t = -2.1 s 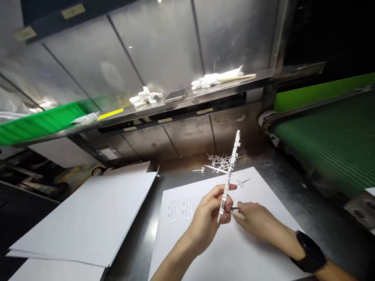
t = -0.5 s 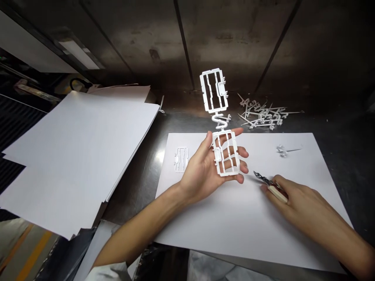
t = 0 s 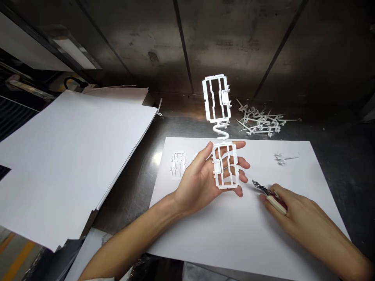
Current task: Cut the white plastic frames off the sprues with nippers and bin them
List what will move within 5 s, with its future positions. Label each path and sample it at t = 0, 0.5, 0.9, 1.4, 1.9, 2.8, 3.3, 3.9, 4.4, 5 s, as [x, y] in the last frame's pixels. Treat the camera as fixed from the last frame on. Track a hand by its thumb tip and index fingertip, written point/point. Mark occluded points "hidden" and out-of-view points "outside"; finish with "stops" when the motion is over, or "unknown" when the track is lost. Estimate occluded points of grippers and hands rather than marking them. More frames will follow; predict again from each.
cream-handled nippers: [270, 197] [267, 197] [267, 197] [268, 195] [270, 195] [266, 197] [264, 196] [287, 195] [280, 200] [280, 202]
white plastic frame: [226, 165] [235, 176] [237, 179] [232, 187] [227, 179] [224, 177] [223, 176] [240, 178] [245, 188] [243, 183]
white plastic frame: [217, 98] [239, 102] [245, 109] [243, 127] [229, 123] [240, 114] [239, 114] [281, 137] [298, 158] [303, 166]
S-shaped white plastic sprue: [221, 131] [234, 144] [238, 149] [237, 150] [228, 145] [229, 148] [227, 149] [256, 160] [269, 172] [270, 177]
left hand: [212, 142]/[247, 145] [224, 151]/[260, 163] [228, 155]/[264, 170] [253, 172]/[242, 170] [217, 141]/[247, 150] [222, 148]/[248, 172] [220, 149]/[240, 178] [259, 183]/[251, 176] [241, 166]/[264, 191] [259, 191]/[257, 196]
right hand: [264, 198]/[276, 207] [265, 198]/[273, 207] [265, 197]/[269, 205] [265, 196]/[273, 204] [265, 197]/[276, 204] [264, 198]/[271, 205] [263, 196]/[269, 203] [268, 193]/[281, 206] [264, 199]/[277, 214] [263, 202]/[271, 213]

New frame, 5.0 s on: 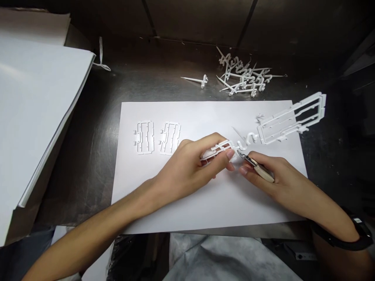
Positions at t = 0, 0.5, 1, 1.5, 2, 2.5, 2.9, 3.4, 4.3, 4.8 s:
cream-handled nippers: [256, 165] [258, 167] [259, 167] [257, 170] [255, 167] [266, 154] [262, 156] [271, 154] [290, 164] [289, 167]
white plastic frame: [218, 151] [221, 154] [221, 155] [221, 157] [218, 153] [194, 156] [206, 143] [209, 143] [190, 154] [178, 160]
white plastic frame: [292, 119] [292, 128] [290, 128] [278, 131] [234, 109] [234, 109] [234, 109] [234, 109] [257, 163] [250, 167]
S-shaped white plastic sprue: [249, 140] [250, 145] [251, 145] [246, 147] [218, 133] [218, 133] hidden hidden [228, 125] [244, 123]
left hand: [235, 157]/[233, 163] [239, 159]/[236, 166] [238, 159]/[235, 167] [242, 161]/[234, 171] [238, 160]/[233, 165] [207, 159]/[195, 159] [220, 142]/[222, 137] [219, 146]/[228, 138] [217, 124]/[245, 145] [251, 163]/[258, 147]
right hand: [239, 169]/[246, 177] [238, 169]/[248, 179] [239, 170]/[249, 178] [237, 171]/[247, 183] [239, 168]/[256, 185] [250, 154]/[273, 170] [248, 155]/[269, 169] [256, 154]/[274, 167] [257, 160]/[257, 169] [256, 166]/[257, 173]

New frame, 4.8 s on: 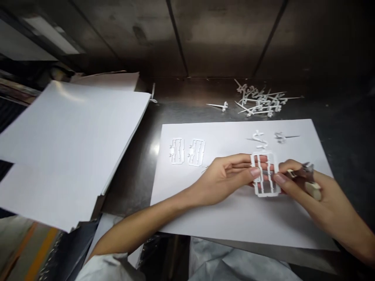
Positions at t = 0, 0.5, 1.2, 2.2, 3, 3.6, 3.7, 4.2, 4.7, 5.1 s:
cream-handled nippers: [306, 180] [309, 186] [299, 180] [299, 176] [300, 175] [301, 176] [301, 175] [298, 174] [297, 175] [294, 182]
white plastic frame: [265, 174] [256, 176] [265, 170] [265, 167] [220, 145] [226, 153] [230, 154] [226, 158] [229, 163] [233, 171]
S-shaped white plastic sprue: [260, 140] [263, 142] [259, 139] [260, 136] [228, 116] [231, 123] [239, 126] [233, 128] [232, 130] [239, 141]
left hand: [266, 172]/[274, 160] [264, 174]/[270, 164] [261, 169]/[270, 160] [254, 161]/[264, 155] [224, 124]/[234, 153] [225, 124]/[247, 153] [230, 129]/[249, 152] [226, 129]/[247, 156] [220, 126]/[246, 165] [249, 147]/[241, 160]
right hand: [274, 177]/[275, 184] [271, 177]/[273, 186] [270, 174]/[273, 187] [274, 170]/[273, 179] [274, 170]/[277, 184] [276, 171]/[281, 186] [276, 169]/[281, 184] [273, 169]/[279, 184] [273, 170]/[279, 184] [269, 175]/[274, 187]

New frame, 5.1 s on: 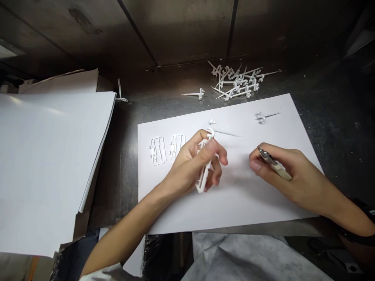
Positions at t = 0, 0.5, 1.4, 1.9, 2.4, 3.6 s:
cream-handled nippers: [274, 164] [259, 163] [259, 166] [259, 172] stops
white plastic frame: [204, 165] [219, 158] [218, 160] [219, 163] stops
S-shaped white plastic sprue: [213, 130] [243, 140] [246, 146] [247, 150] stops
left hand: [218, 136]/[217, 151] [233, 160]/[234, 166] [235, 167]/[237, 173] [236, 171]/[238, 178] [238, 172]/[240, 179] [237, 171]/[237, 177]
right hand: [248, 161]/[257, 172] [247, 165]/[257, 173] [242, 169]/[247, 177] [238, 176]/[251, 189] [242, 173]/[252, 188] [244, 172]/[255, 185]

